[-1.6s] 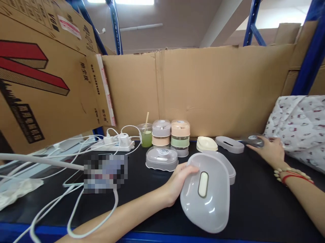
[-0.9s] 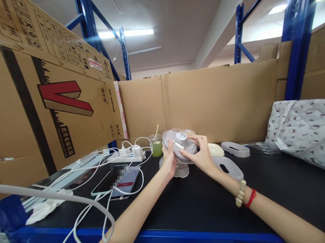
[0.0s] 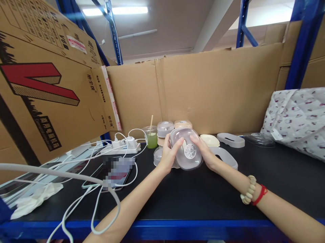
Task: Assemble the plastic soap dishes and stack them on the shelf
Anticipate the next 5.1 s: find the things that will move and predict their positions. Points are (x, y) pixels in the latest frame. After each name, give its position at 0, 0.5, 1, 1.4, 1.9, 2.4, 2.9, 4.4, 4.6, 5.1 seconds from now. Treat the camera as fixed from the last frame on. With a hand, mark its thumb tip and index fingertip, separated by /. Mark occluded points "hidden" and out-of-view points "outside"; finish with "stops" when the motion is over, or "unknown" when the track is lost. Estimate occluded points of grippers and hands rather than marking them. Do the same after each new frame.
lavender soap dish base with cream insert: (185, 150) (184, 151) (182, 139) (180, 139) (184, 145) (184, 146) (181, 145) (176, 139) (175, 140) (172, 146)
clear soap dish lid: (187, 148) (184, 149) (182, 133) (181, 134) (185, 139) (183, 139) (181, 139) (177, 133) (176, 133) (172, 139)
left hand: (183, 138)/(179, 135) (180, 134)/(177, 136) (184, 136)/(182, 133) (184, 137)/(184, 133) (174, 135)/(186, 135) (171, 137)/(179, 133) (171, 135)/(178, 131) (166, 131)/(162, 136) (164, 131)/(162, 132) (159, 136)/(158, 131)
right hand: (187, 136)/(182, 135) (183, 139)/(180, 138) (184, 137)/(181, 137) (185, 136)/(179, 136) (181, 147)/(185, 128) (183, 142)/(184, 128) (180, 153)/(181, 131) (182, 140)/(186, 132) (182, 140)/(183, 133) (180, 149)/(180, 136)

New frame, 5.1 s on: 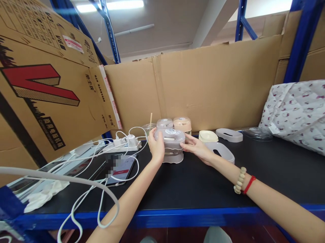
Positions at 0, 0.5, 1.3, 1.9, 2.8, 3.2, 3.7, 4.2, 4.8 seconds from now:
lavender slotted soap dish base: (230, 136) (230, 136) (227, 134) (227, 134) (220, 109) (173, 134) (172, 136) (174, 135) (175, 134)
lavender slotted soap dish base: (221, 153) (221, 153) (221, 153) (221, 153) (221, 153) (221, 153) (230, 149) (240, 145) (240, 145)
cream soap dish insert: (208, 135) (208, 135) (208, 135) (208, 135) (208, 135) (208, 135) (208, 135) (209, 136) (199, 115)
left hand: (159, 133)/(157, 128) (160, 139)/(161, 132) (160, 136)/(163, 134) (176, 139)/(176, 140) (184, 135)/(184, 137) (169, 131)/(170, 131) (163, 132)/(169, 135) unknown
right hand: (179, 144)/(179, 132) (180, 145)/(179, 137) (226, 140)/(223, 135) (221, 138)/(220, 135) (208, 124)/(220, 110) (180, 150)/(179, 132) unknown

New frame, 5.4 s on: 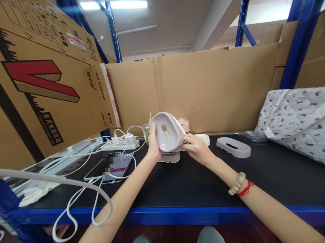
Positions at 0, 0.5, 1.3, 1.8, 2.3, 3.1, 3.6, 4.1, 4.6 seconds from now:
lavender slotted soap dish base: (166, 132) (174, 138) (172, 139) (175, 142) (202, 174) (170, 133) (170, 136) (176, 136) (168, 129)
lavender slotted soap dish base: (234, 147) (234, 147) (228, 145) stops
cream soap dish insert: (178, 126) (173, 137) (172, 138) (180, 140) (198, 144) (162, 127) (154, 131) hidden hidden
clear soap dish lid: (254, 136) (254, 136) (254, 136) (254, 136) (229, 132) (167, 121) (169, 129) (176, 137) (168, 123)
left hand: (154, 123)/(162, 124) (166, 124)/(166, 127) (160, 125)/(166, 127) (165, 128)/(169, 129) (193, 145)/(202, 155) (159, 119)/(165, 122) (164, 124)/(165, 123) (178, 132)/(173, 124) (157, 120)/(155, 118)
right hand: (186, 143)/(180, 148) (178, 142)/(178, 129) (217, 147)/(226, 139) (244, 136)/(246, 137) unknown

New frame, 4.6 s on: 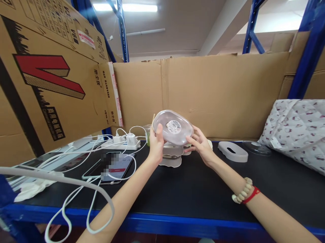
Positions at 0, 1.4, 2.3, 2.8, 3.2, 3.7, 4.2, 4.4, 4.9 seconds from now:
lavender slotted soap dish base: (173, 132) (163, 139) stops
lavender slotted soap dish base: (233, 151) (227, 139) (178, 133) (177, 135) (174, 135) (185, 141) (183, 143) (184, 144) (198, 163)
cream soap dish insert: (210, 145) (210, 145) (203, 145) (213, 124) (189, 124) (183, 141) (181, 145) (181, 146) (192, 161)
clear soap dish lid: (173, 126) (163, 132) stops
left hand: (161, 122)/(159, 119) (185, 153)/(192, 152) (166, 127)/(165, 128) (168, 122)/(171, 130) (167, 123)/(167, 123) (182, 133)/(177, 134) (182, 137)/(178, 135) (182, 136)/(177, 137) (192, 148)/(182, 155)
right hand: (185, 136)/(186, 125) (217, 143)/(228, 135) (200, 147)/(201, 141) (208, 133)/(206, 133) (186, 153)/(186, 152) (188, 141)/(192, 128) (186, 144)/(186, 136) (187, 142)/(186, 138) (226, 143)/(227, 138)

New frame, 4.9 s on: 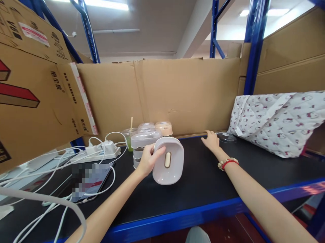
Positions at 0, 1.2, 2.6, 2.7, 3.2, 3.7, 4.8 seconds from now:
lavender slotted soap dish base: (168, 161) (163, 145) (166, 140) (167, 143) (168, 143) (165, 146) (163, 133)
cream soap dish insert: (168, 159) (162, 142) (165, 139) (165, 140) (167, 140) (161, 143) hidden
clear soap dish lid: (227, 138) (164, 138) (166, 137) (166, 138) (167, 138) (163, 141) (161, 145)
left hand: (167, 147)/(160, 155) (154, 138)/(151, 133) (167, 140)/(163, 134) (158, 135)/(164, 134) (156, 133)/(163, 132) (147, 133)/(166, 134) (165, 149)/(150, 132)
right hand: (202, 137)/(202, 132) (167, 155)/(164, 133) (167, 146)/(172, 123) (165, 152)/(169, 124) (165, 150)/(167, 129) (163, 156)/(163, 132) (163, 156)/(173, 132)

